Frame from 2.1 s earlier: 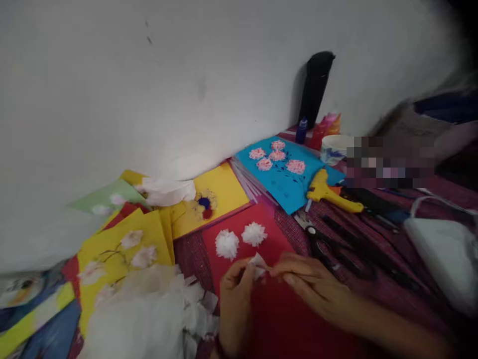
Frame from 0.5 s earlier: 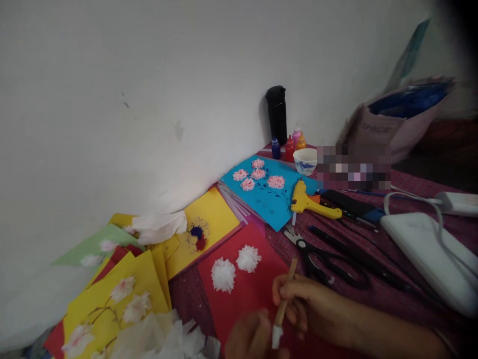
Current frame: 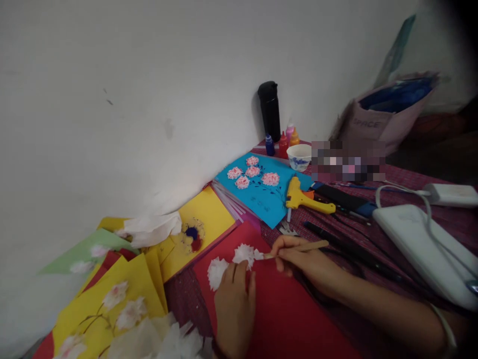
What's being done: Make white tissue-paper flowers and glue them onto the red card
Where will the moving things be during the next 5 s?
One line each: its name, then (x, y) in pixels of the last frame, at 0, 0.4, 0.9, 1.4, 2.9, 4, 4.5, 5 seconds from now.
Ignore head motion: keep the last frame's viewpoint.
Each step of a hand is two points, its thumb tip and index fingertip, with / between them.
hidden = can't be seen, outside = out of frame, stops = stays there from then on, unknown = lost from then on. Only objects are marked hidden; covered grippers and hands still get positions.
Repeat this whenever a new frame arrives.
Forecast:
wooden stick: (296, 249) (295, 262) (282, 268) (278, 271) (293, 317) (291, 308) (290, 292) (289, 316)
small white tissue piece: hidden hidden hidden hidden outside (250, 303) (253, 310) (254, 326)
left hand: (252, 275)/(251, 264) (246, 261)/(249, 267) (245, 260)/(249, 269) (239, 258)/(242, 270) outside (239, 300)/(249, 301) (253, 320)/(255, 321) (247, 314)/(252, 327)
right hand: (276, 254)/(274, 258) (275, 264)/(269, 268) (269, 268)/(262, 275) (266, 268)/(261, 275) (270, 322)/(270, 332) (276, 306)/(272, 321) (270, 296)/(262, 308) (277, 322)/(273, 334)

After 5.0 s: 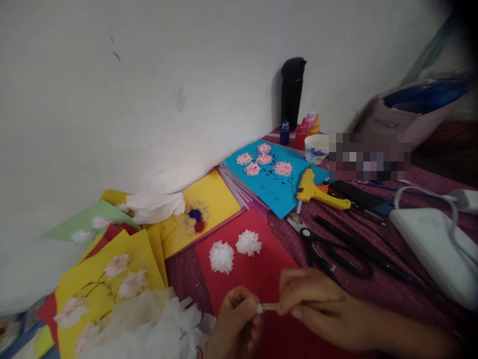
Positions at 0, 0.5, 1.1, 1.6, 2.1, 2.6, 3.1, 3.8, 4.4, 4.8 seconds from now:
wooden stick: (299, 303) (288, 276) (291, 255) (283, 262) (280, 261) (280, 261) (259, 260) (277, 285) (280, 290) (268, 292)
small white tissue piece: (259, 308) (271, 310) (265, 270) (258, 264) (255, 259) (253, 255) (247, 252) hidden hidden hidden
right hand: (286, 307)/(281, 318) (280, 265)/(281, 280) (274, 255)/(276, 267) (274, 262)/(267, 269) (273, 261)/(268, 267) (272, 262)/(266, 268) (267, 267)/(259, 274) (264, 287)/(259, 276) (270, 280)/(255, 277) (275, 303)/(265, 316)

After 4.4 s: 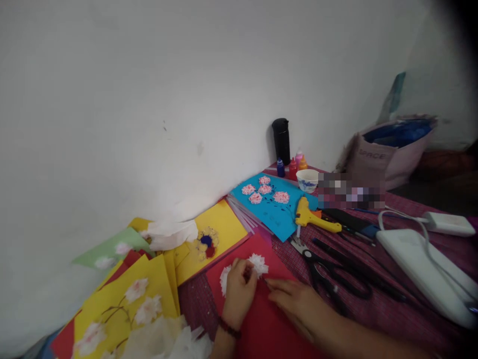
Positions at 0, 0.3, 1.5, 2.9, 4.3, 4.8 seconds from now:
wooden stick: (288, 314) (273, 312) hidden (276, 270) hidden (299, 269)
left hand: (252, 270)/(255, 272) (235, 264)/(237, 268) (279, 298)/(285, 287) (221, 344)/(220, 342) outside unknown
right hand: (279, 304)/(264, 301) (284, 325)/(276, 340) (285, 272)/(277, 277) (280, 296)/(275, 294) unknown

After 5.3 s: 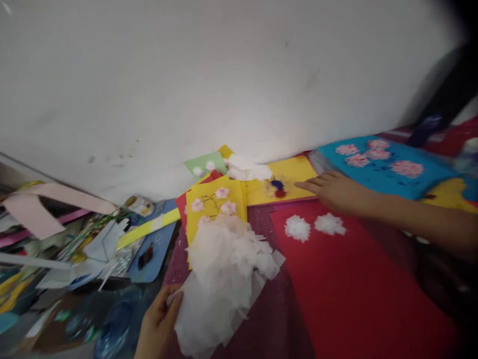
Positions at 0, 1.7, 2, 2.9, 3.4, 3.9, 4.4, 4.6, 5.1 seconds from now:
white tissue sheet: hidden (267, 258) (342, 271) (367, 341) outside (331, 331) (325, 322) (329, 317) (327, 317)
left hand: (186, 292)/(184, 294) (182, 271)/(187, 259) (337, 278)/(331, 253) (353, 318)/(344, 301) (331, 339)/(329, 328) outside/(323, 356) (303, 333)/(287, 299) (300, 326)/(288, 300) (294, 319)/(284, 293)
right hand: (309, 193)/(295, 191) (283, 221)/(290, 226) (358, 232)/(369, 242) (354, 286)/(328, 273) outside (371, 355)/outside (353, 321)/(338, 311) (378, 336)/(343, 294) (376, 326)/(341, 289)

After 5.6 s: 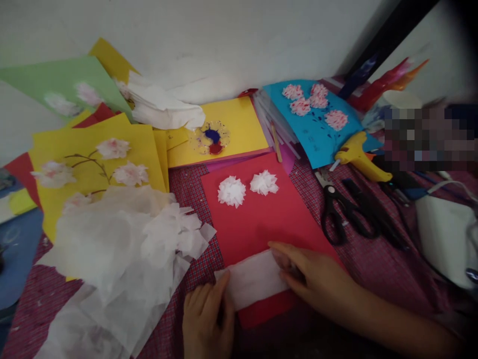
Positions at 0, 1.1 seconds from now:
left hand: (224, 293)/(228, 274) (237, 279)/(242, 275)
right hand: (286, 270)/(266, 245) (271, 306)/(262, 296)

